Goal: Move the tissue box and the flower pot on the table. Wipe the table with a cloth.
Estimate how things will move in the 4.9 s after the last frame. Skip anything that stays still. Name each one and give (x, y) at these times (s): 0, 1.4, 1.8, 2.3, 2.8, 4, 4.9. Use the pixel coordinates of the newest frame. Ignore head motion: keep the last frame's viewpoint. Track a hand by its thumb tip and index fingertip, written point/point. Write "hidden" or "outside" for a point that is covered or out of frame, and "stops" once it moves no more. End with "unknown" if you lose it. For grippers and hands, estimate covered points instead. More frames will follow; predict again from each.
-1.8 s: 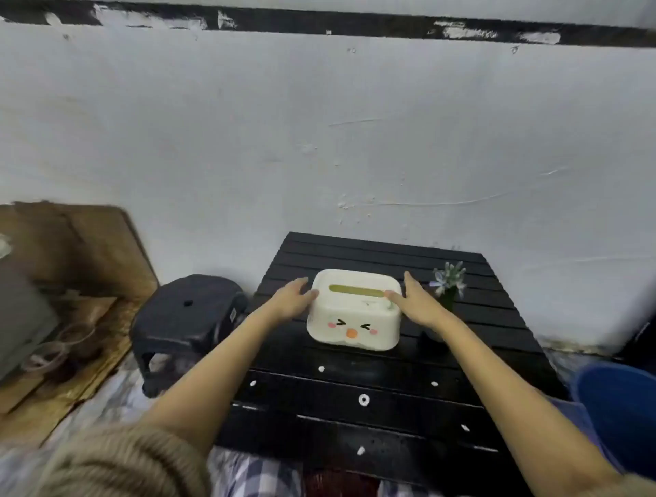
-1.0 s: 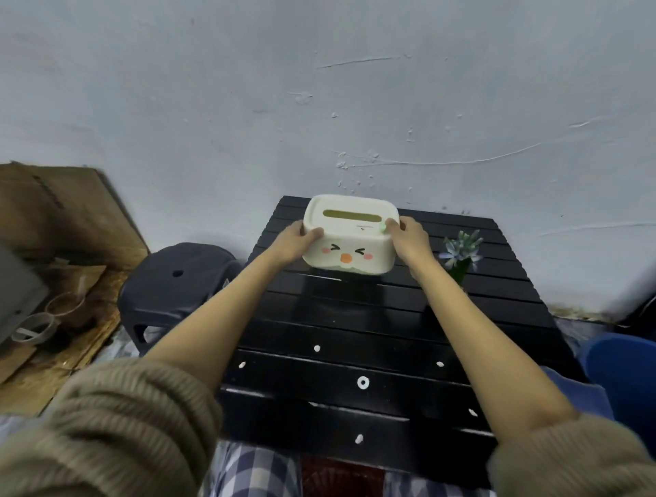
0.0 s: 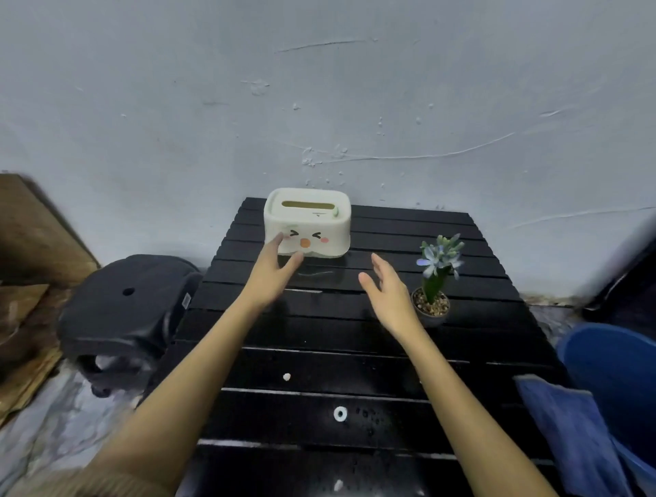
small flower pot with blue flower: (430, 306) (413, 263) (399, 235) (392, 239) stops
blue cloth: (576, 436) (576, 436) (576, 436) (576, 436) (576, 436) (420, 368) (279, 401)
left hand: (302, 251)/(289, 232) (346, 312)/(340, 285) (346, 312)/(341, 284) (341, 308)/(336, 282) (341, 359)/(334, 322) (265, 405)/(260, 363) (163, 451)/(159, 408)
right hand: (359, 273)/(372, 252) (398, 271)/(421, 253) (384, 241)/(407, 227) (393, 250)/(421, 230) (472, 348)/(504, 316) (422, 402)/(436, 377) (295, 403)/(290, 404)

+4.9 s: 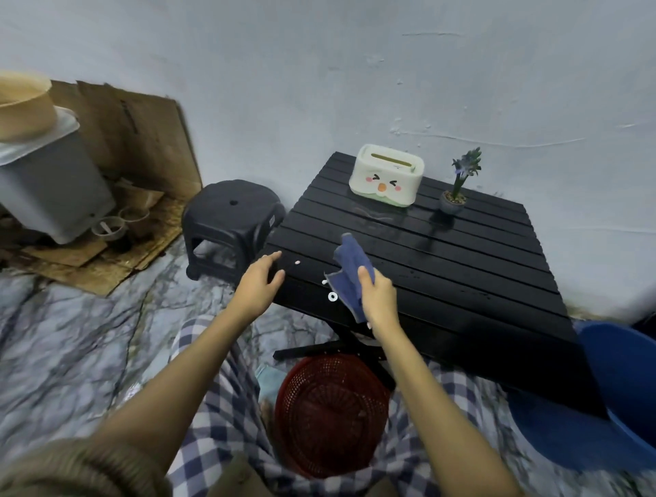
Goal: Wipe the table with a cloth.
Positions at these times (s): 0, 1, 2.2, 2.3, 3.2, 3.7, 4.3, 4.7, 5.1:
blue cloth: (350, 275) (403, 260) (339, 280) (348, 290) (441, 269) (447, 278) (326, 275) (518, 321) (397, 264)
left hand: (282, 271)/(279, 251) (277, 275)/(279, 253) (263, 278)/(270, 251) (266, 279)/(271, 252) (283, 283)/(286, 258) stops
right hand: (367, 266)/(360, 273) (400, 274)/(407, 256) (349, 275)/(335, 274) (357, 282)/(343, 280) (460, 259)/(450, 246) (447, 293)/(460, 276) (342, 289)/(336, 266) (529, 347)/(534, 333) (407, 282)/(409, 265)

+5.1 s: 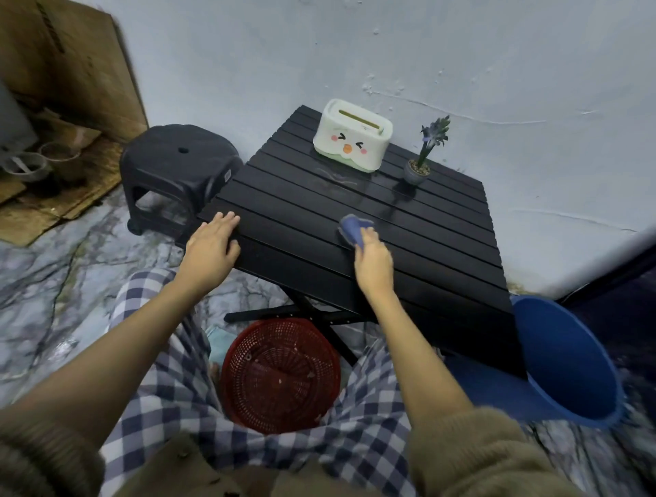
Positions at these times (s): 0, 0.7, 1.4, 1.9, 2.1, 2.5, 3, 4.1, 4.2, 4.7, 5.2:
blue cloth: (355, 230) (420, 252) (351, 213) (418, 270) (454, 267) (336, 205) (305, 275) (296, 308) (321, 295) (368, 238) (249, 205)
left hand: (231, 241)/(235, 216) (251, 235)/(257, 212) (252, 234)/(257, 210) (291, 239)/(297, 215) (296, 240)/(302, 215) (275, 236)/(280, 212) (263, 237)/(270, 213) (264, 242)/(271, 218) (264, 242)/(270, 218) (261, 240)/(267, 215) (218, 220)/(222, 197)
right hand: (363, 248)/(367, 231) (419, 269)/(425, 258) (357, 227)/(360, 218) (437, 289)/(441, 273) (458, 278)/(459, 271) (347, 220)/(347, 206) (319, 283)/(308, 262) (312, 315)/(305, 291) (332, 305)/(326, 282) (368, 250)/(375, 240) (262, 214)/(263, 197)

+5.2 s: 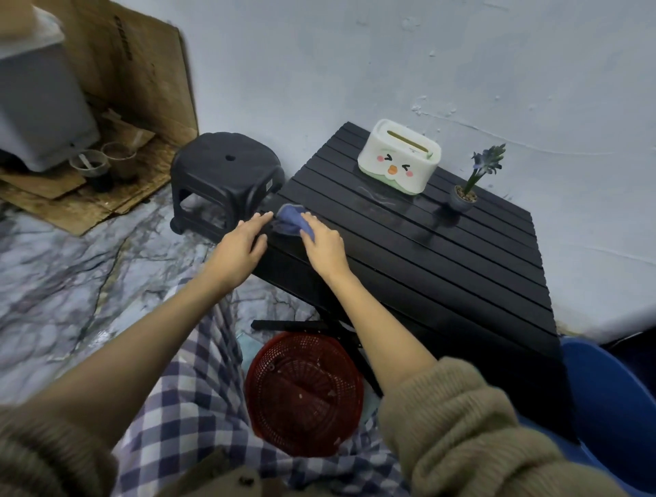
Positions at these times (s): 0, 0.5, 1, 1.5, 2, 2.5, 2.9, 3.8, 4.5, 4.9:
blue cloth: (293, 220) (279, 309) (412, 264) (299, 224) (299, 331) (300, 264) (308, 316) (424, 240) (414, 247) (263, 188)
left hand: (264, 235)/(270, 212) (261, 234)/(267, 215) (276, 237)/(281, 218) (262, 222)/(270, 208) (265, 226)/(274, 213) (268, 224)/(276, 214) (272, 226)/(281, 217) (286, 227)/(293, 210) (284, 224)/(292, 209) (275, 194)/(284, 178)
right hand: (306, 232)/(307, 213) (299, 314)/(286, 292) (422, 278)/(427, 267) (309, 241)/(310, 220) (314, 333)/(301, 307) (312, 279)/(304, 254) (322, 325)/(313, 302) (426, 253)/(435, 243) (411, 256)/(419, 242) (275, 212)/(275, 199)

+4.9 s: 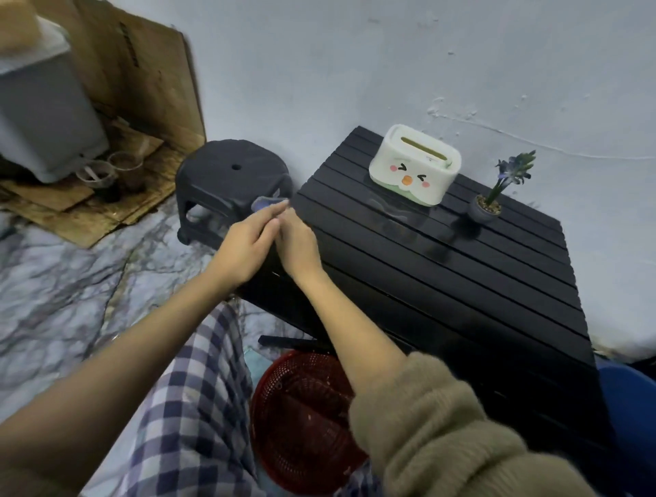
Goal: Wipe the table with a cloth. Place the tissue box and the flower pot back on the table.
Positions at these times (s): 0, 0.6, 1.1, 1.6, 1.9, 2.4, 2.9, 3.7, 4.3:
white tissue box with cartoon face: (415, 165) (415, 165) (415, 165) (415, 165) (417, 164) (440, 202) (418, 225) (412, 233) (412, 233)
blue cloth: (266, 205) (486, 375) (592, 411) stops
left hand: (277, 218)/(287, 199) (325, 263)/(334, 245) (344, 235)/(354, 215) (377, 162)/(373, 136) (386, 173)/(388, 151) (415, 217)/(411, 183) (399, 253)/(387, 218) (340, 233)/(341, 208) (339, 232)/(339, 206)
right hand: (278, 232)/(280, 217) (504, 407)/(515, 377) (558, 351)/(588, 337) (446, 191)/(467, 174) (438, 195)/(455, 174) (458, 247)/(486, 217) (450, 266)/(471, 224) (486, 246)/(510, 229) (466, 202)/(503, 197)

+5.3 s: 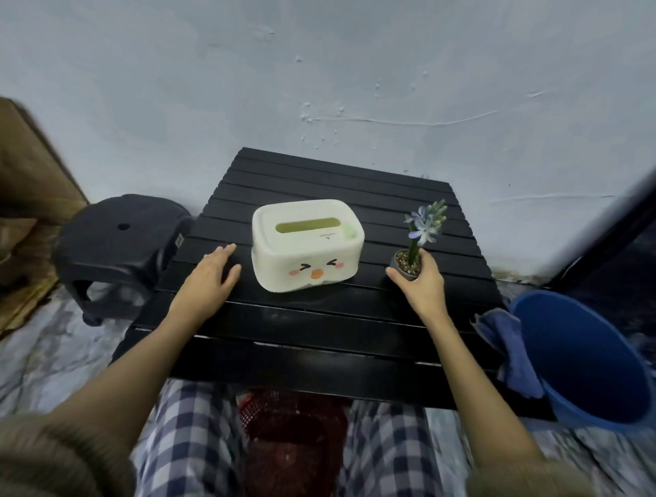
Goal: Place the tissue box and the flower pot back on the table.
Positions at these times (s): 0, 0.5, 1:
left hand: (240, 267)/(233, 243) (248, 266)/(235, 234) (279, 291)/(263, 234)
right hand: (388, 268)/(414, 249) (390, 285)/(428, 251) (338, 278)/(357, 224)

